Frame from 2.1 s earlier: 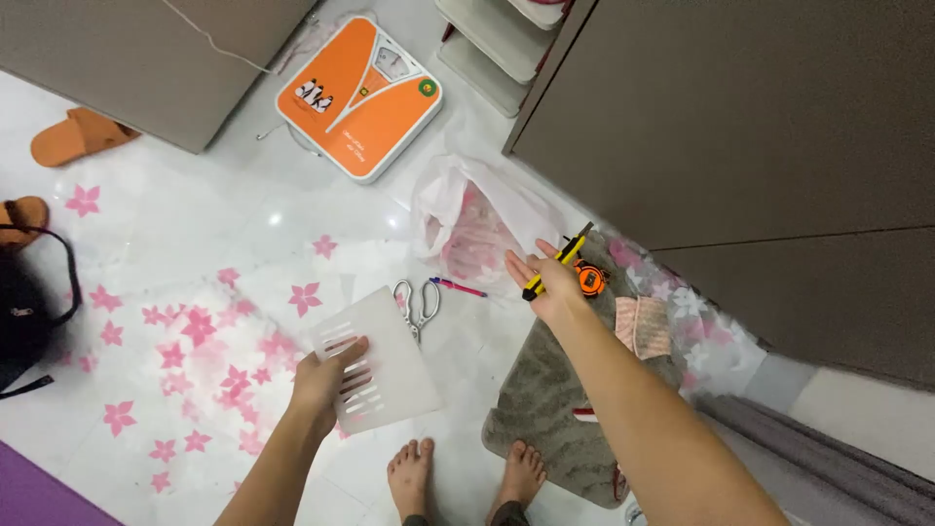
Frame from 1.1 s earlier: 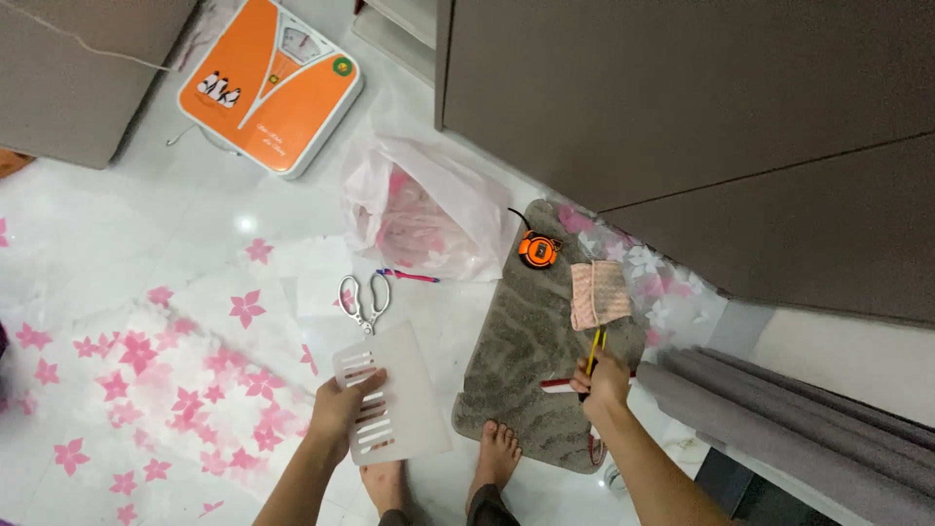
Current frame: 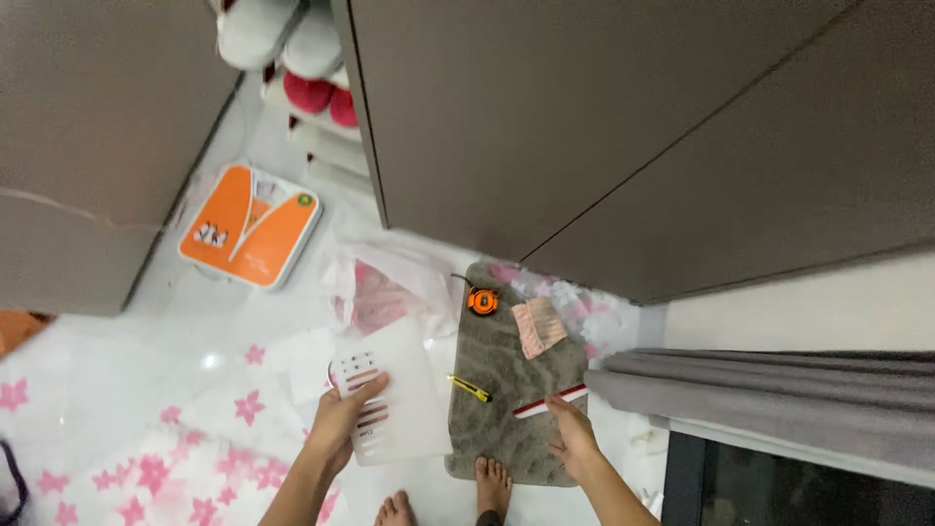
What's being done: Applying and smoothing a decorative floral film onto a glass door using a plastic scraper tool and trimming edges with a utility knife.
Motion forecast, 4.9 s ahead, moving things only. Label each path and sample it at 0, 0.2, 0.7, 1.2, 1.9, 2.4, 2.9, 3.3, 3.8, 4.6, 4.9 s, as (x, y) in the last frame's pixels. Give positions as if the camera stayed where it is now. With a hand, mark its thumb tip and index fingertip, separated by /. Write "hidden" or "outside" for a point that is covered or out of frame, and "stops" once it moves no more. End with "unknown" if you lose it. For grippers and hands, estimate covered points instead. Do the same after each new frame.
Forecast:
white slotted plastic scraper: (392, 392) (365, 363) (350, 333) hidden hidden hidden hidden hidden hidden hidden hidden
left hand: (385, 380)/(382, 378) (357, 359)/(356, 351) (342, 306)/(337, 289) unknown
right hand: (548, 403)/(550, 399) (616, 408)/(602, 394) outside unknown

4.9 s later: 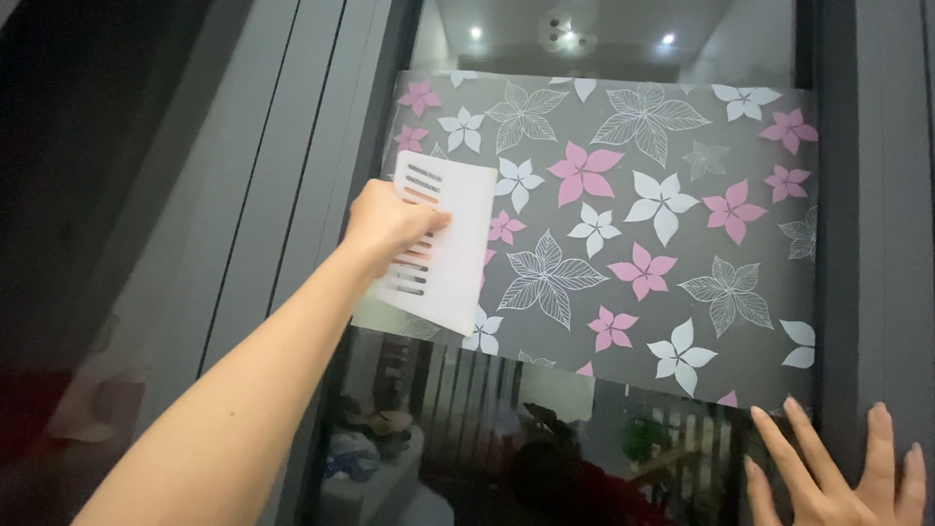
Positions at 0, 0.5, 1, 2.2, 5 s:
white slotted plastic scraper: (437, 241) (657, 340) (449, 318) (449, 238) (450, 269)
left hand: (437, 225)/(436, 221) (640, 315)/(642, 319) (463, 303)/(470, 293) (436, 253)/(445, 259) (447, 279)/(473, 261)
right hand: (751, 465)/(758, 406) (756, 468)/(761, 407) (761, 478)/(769, 411) (775, 480)/(779, 416) unknown

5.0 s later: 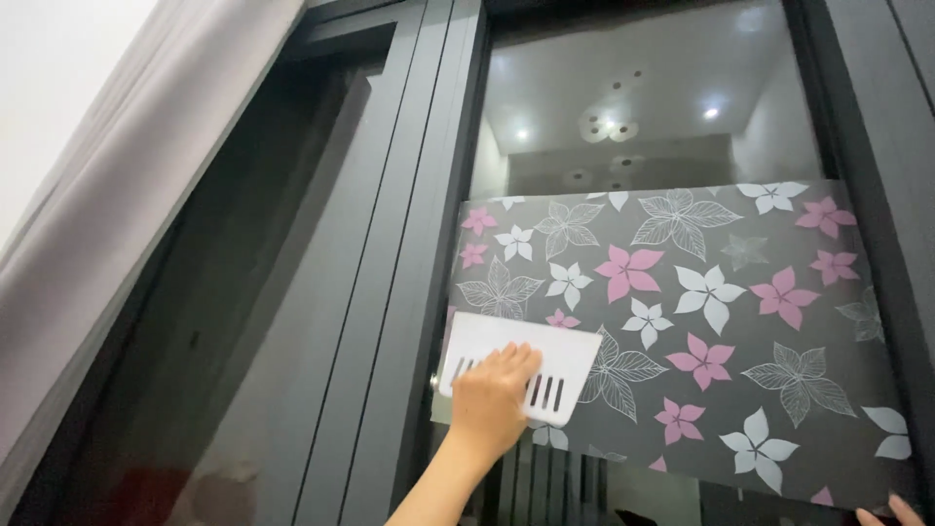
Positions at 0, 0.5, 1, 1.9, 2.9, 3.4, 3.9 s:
white slotted plastic scraper: (517, 365) (513, 439) (529, 420) (564, 218) (633, 323) (672, 507) (729, 470)
left hand: (515, 375)/(537, 357) (516, 460)/(531, 425) (531, 440)/(549, 411) (555, 247)/(583, 216) (634, 377)/(655, 300) outside/(710, 483) (735, 506)/(777, 488)

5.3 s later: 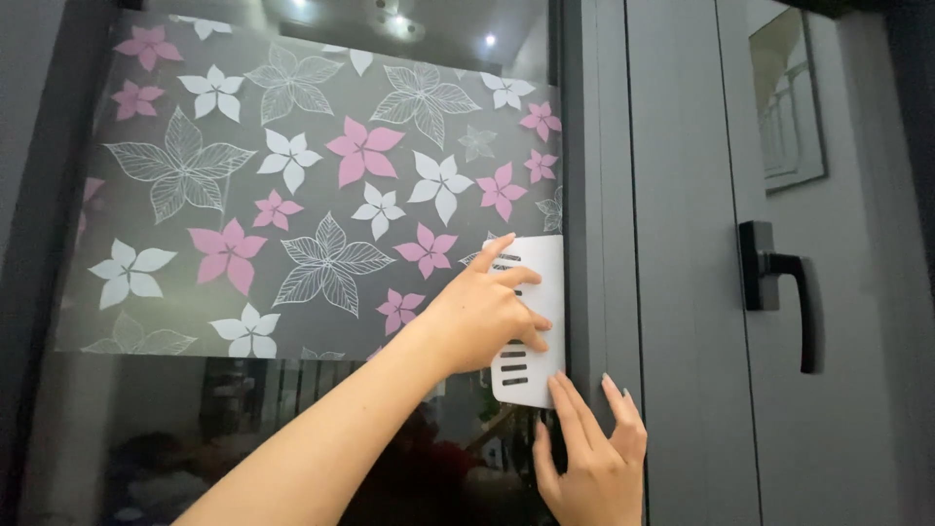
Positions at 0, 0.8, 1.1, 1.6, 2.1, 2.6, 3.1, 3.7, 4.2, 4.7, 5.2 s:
white slotted plastic scraper: (527, 319) (531, 253) (536, 216) (542, 147) (537, 114) (516, 188) (506, 195) (560, 156) (506, 151) (551, 110) (550, 55)
left hand: (497, 327)/(541, 351) (497, 256)/(539, 280) (503, 231)/(549, 241) (522, 157)/(552, 166) (431, 255)/(461, 200) (413, 272)/(434, 231) (488, 227)/(469, 187) (559, 177)/(557, 176) (496, 156)/(498, 155) (531, 135)/(533, 133) (530, 84)/(537, 95)
right hand: (546, 423)/(552, 380) (528, 322)/(556, 301) (545, 278)/(562, 264) (561, 210)/(568, 182) (556, 181)/(563, 167) (550, 243)/(553, 230) (549, 252)/(551, 242) (585, 271)/(600, 206) (593, 249)/(607, 207) stops

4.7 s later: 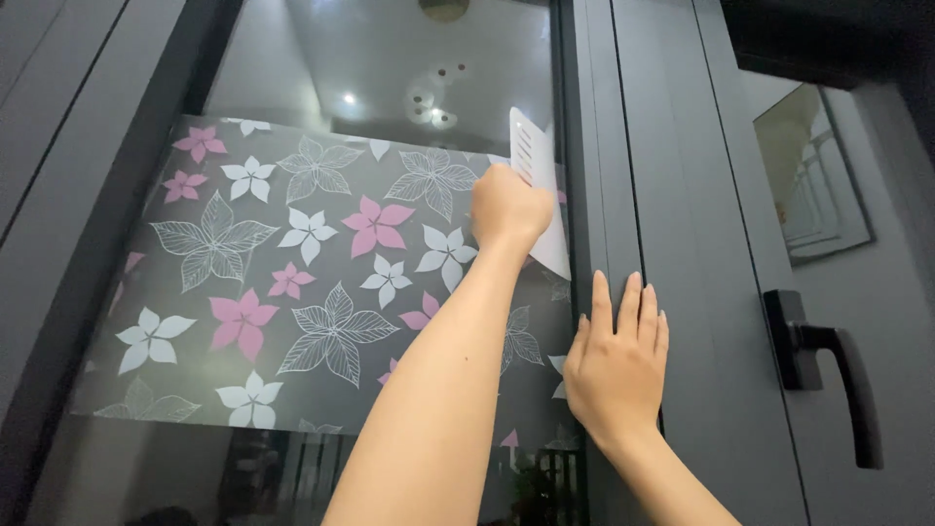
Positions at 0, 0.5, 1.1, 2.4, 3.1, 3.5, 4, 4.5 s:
white slotted plastic scraper: (538, 187) (535, 138) (589, 115) (516, 171) (527, 238) (540, 259) (529, 243) (544, 309)
left hand: (521, 211)/(521, 208) (519, 164)/(525, 173) (567, 167)/(578, 161) (506, 164)/(498, 156) (524, 261)/(489, 162) (539, 267)/(509, 163) (518, 250)/(498, 154) (558, 235)/(535, 140)
right hand: (589, 324)/(600, 278) (587, 326)/(599, 279) (588, 330)/(601, 281) (578, 339)/(601, 282) stops

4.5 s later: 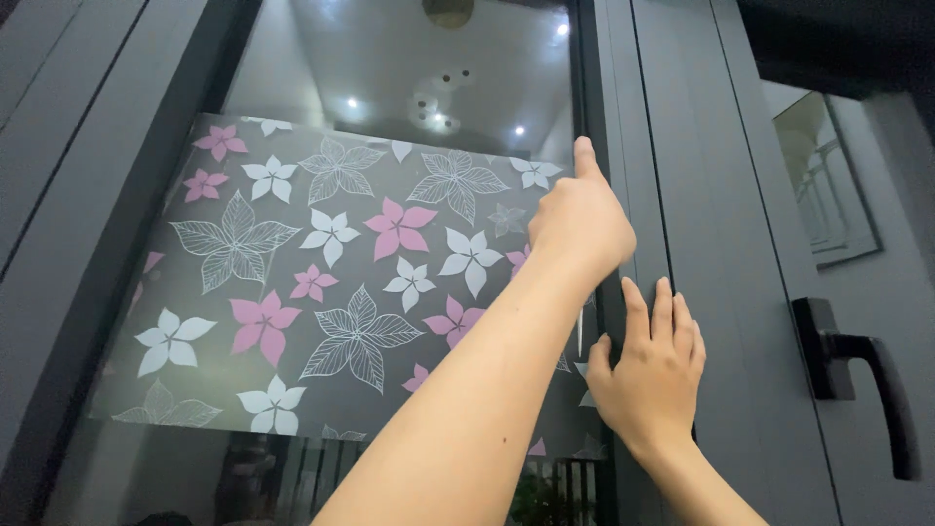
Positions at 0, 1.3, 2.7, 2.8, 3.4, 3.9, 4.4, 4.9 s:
white slotted plastic scraper: (581, 314) (577, 284) hidden hidden (493, 388) (588, 394) (542, 396) (562, 345)
left hand: (599, 238)/(573, 140) (567, 321)/(545, 222) outside/(628, 373) outside/(617, 395) (481, 401)/(462, 283) (577, 417)/(544, 306) (536, 415)/(503, 297) (549, 354)/(504, 253)
right hand: (608, 342)/(626, 284) (621, 345)/(634, 293) (642, 359)/(641, 313) (645, 356)/(641, 315) (642, 353)/(641, 318) (678, 370)/(668, 329) (617, 404)/(663, 346) (622, 416)/(662, 343)

